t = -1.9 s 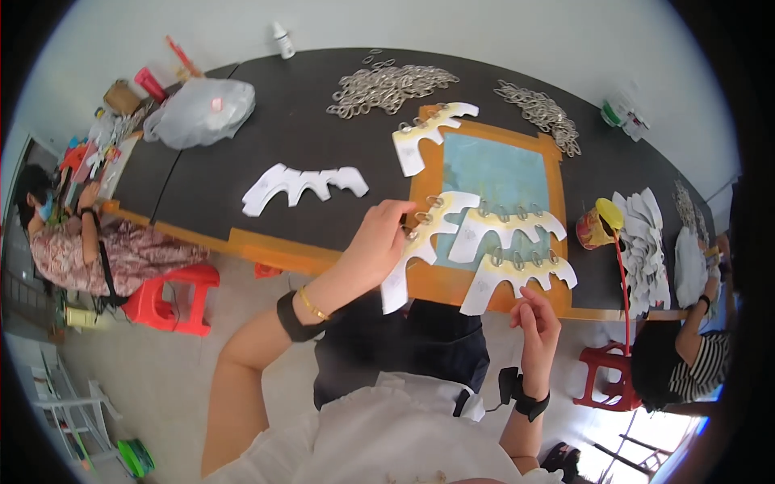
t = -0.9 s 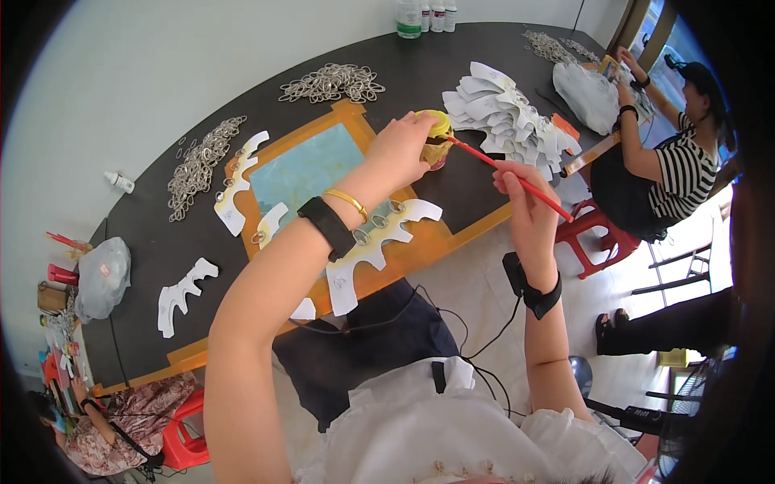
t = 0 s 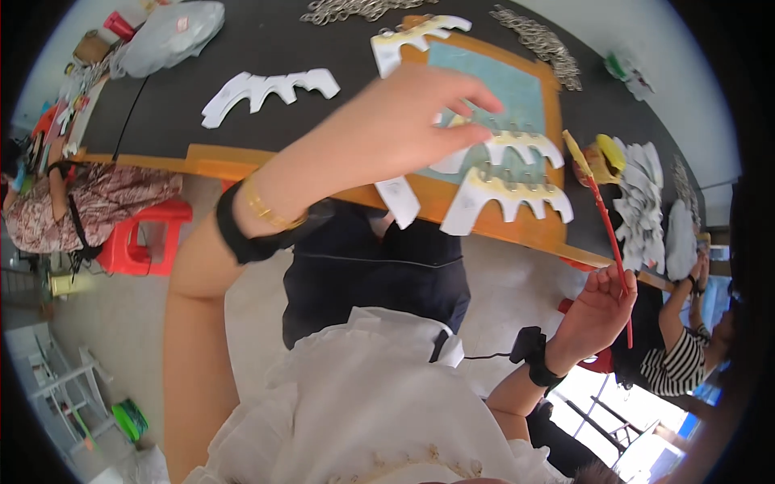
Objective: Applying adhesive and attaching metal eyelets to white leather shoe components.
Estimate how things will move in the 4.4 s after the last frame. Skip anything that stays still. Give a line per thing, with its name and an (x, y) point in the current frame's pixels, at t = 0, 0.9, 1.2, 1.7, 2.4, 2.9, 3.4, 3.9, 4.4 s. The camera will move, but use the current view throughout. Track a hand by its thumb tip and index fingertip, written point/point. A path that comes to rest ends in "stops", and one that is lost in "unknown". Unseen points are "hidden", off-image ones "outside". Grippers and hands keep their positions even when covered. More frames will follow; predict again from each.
red-handled glue brush: (604, 224) (460, 178) (484, 180) (476, 172) (533, 185) (661, 276) (691, 252) (657, 204) (669, 242)
left hand: (479, 141)/(488, 112) (377, 159)/(383, 143) (379, 162)/(381, 147) (382, 162)/(383, 148) (379, 156)/(390, 142) (395, 165)/(415, 140) (589, 188)/(623, 148) (576, 187)/(606, 144) (575, 183)/(598, 147)
right hand: (631, 301)/(625, 275) (510, 216)/(499, 209) (538, 207)/(521, 204) (525, 198)/(512, 197) (572, 219)/(558, 212) (668, 315)/(660, 301) (700, 251)/(686, 248) (660, 200)/(651, 200) (682, 247)/(668, 244)

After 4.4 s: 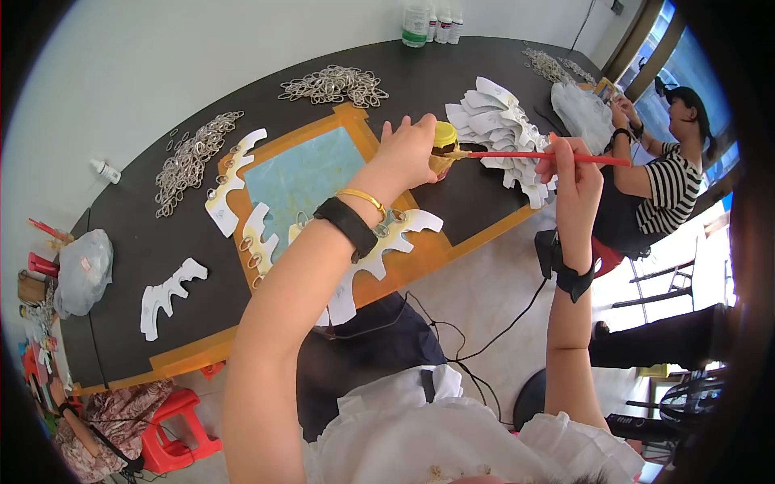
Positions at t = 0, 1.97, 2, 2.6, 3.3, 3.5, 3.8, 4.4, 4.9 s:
red-handled glue brush: (536, 155) (266, 272) (264, 272) (298, 265) (270, 290) (272, 288) (276, 286) stops
left hand: (433, 178)/(429, 131) (272, 295)/(263, 276) (272, 295)/(264, 276) (267, 296)/(263, 277) (266, 296)/(262, 278) (263, 295)/(261, 277) (270, 297)/(262, 278) stops
right hand: (559, 141)/(546, 151) (367, 226)/(360, 236) (365, 226)/(359, 236) (395, 219)/(387, 231) (375, 246)/(373, 255) (378, 246)/(374, 255) (385, 243)/(379, 254) (391, 242)/(383, 254) (396, 243)/(389, 253)

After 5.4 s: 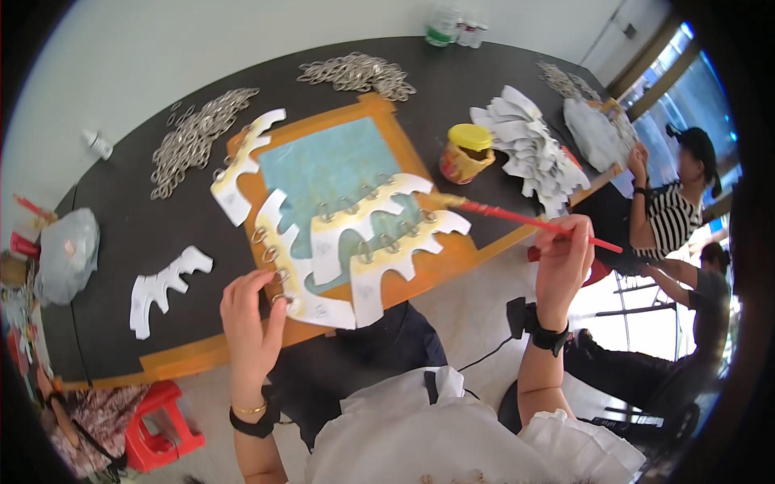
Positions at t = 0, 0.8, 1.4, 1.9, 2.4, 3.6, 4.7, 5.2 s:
red-handled glue brush: (529, 220) (546, 178) (528, 192) stops
left hand: (280, 303)/(270, 280) (280, 297)/(267, 271) (291, 295)/(270, 273) (257, 290)/(246, 277) (262, 287)/(262, 275) (278, 291)/(273, 277) (312, 339)/(301, 336) (333, 345)/(326, 342)
right hand: (580, 224)/(560, 230) (560, 184)/(551, 180) (444, 283)/(438, 261) outside unknown

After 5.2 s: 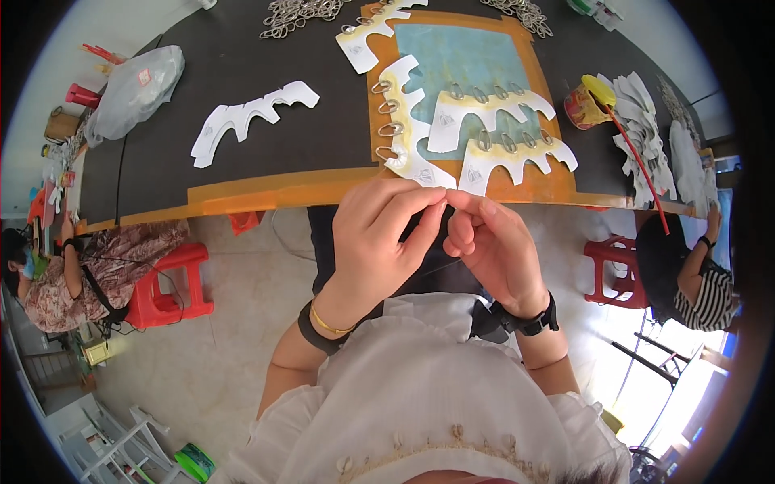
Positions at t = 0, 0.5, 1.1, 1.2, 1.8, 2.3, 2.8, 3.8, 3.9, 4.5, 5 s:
left hand: (435, 205)/(435, 194) (347, 218)/(338, 212) (290, 264)/(282, 256) (289, 260)/(283, 252) (297, 240)/(295, 235) (301, 232)/(303, 226) (298, 223)/(293, 222) (321, 227)/(332, 226) (325, 224)/(337, 222) (336, 215)/(342, 208) (335, 227)/(338, 221)
right hand: (489, 203)/(441, 197) (411, 188)/(357, 206) (293, 240)/(293, 254) (294, 238)/(297, 244) (305, 221)/(311, 219) (310, 208)/(310, 216) (308, 207)/(310, 220) (403, 261)/(394, 250) (401, 260)/(392, 248) (403, 264)/(396, 255) (401, 273)/(394, 263)

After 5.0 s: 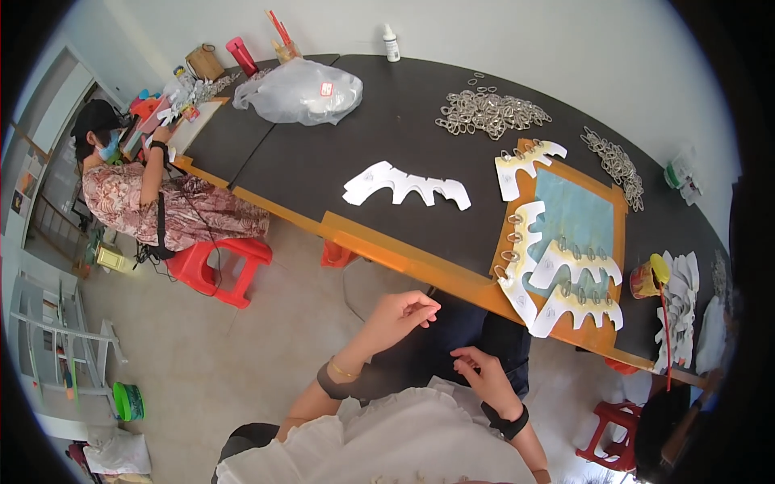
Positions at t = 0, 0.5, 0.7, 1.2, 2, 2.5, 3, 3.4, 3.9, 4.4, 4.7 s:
white leather piece with metal rings: (521, 264) (521, 264) (521, 264) (517, 262) (503, 312) (500, 308) (501, 313) (503, 311) (504, 318) (506, 315) (501, 310)
left hand: (434, 308)/(436, 304) (231, 253)/(218, 220) (372, 276)/(372, 244) (441, 299)/(459, 309) (483, 316)/(490, 323) (488, 321)/(491, 327) (487, 326)/(490, 324) (485, 331)/(489, 323) (489, 338)/(492, 334) stops
right hand: (457, 365)/(455, 355) (599, 394)/(657, 376) (539, 349)/(567, 321) (510, 329)/(507, 314) (514, 358)/(526, 350) (499, 337)/(503, 331) (502, 340)/(508, 334) (504, 330)/(508, 325) (503, 336)/(514, 334) (496, 341)/(509, 342) (500, 337)/(506, 337)

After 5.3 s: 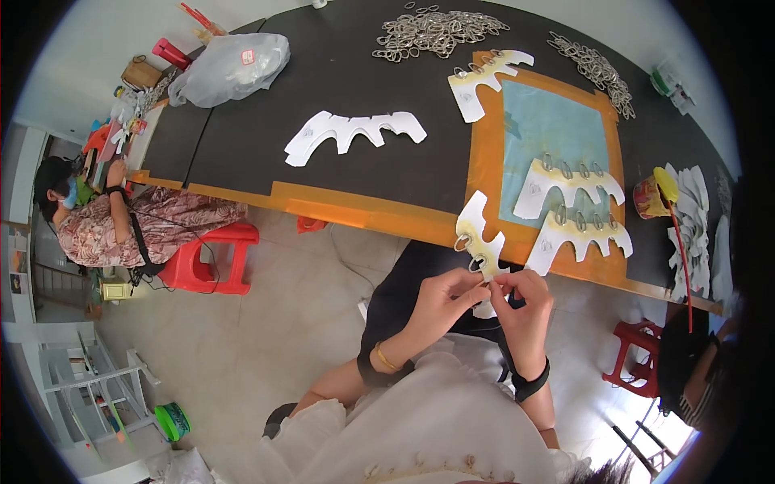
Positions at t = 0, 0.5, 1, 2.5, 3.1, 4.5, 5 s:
white leather piece with metal rings: (487, 257) (483, 261) (483, 274) (500, 265) (452, 258) (508, 223) (504, 219)
left hand: (483, 289)/(482, 285) (479, 287)/(479, 283) (478, 296)/(474, 289) (487, 272)/(492, 271) (461, 282)/(460, 274) (505, 250)/(508, 232) (508, 249)/(510, 231)
right hand: (496, 288)/(501, 285) (494, 293)/(498, 288) (486, 299)/(495, 295) (512, 289)/(536, 279) (477, 279)/(488, 270) (518, 254)/(520, 254) (529, 255)/(533, 258)

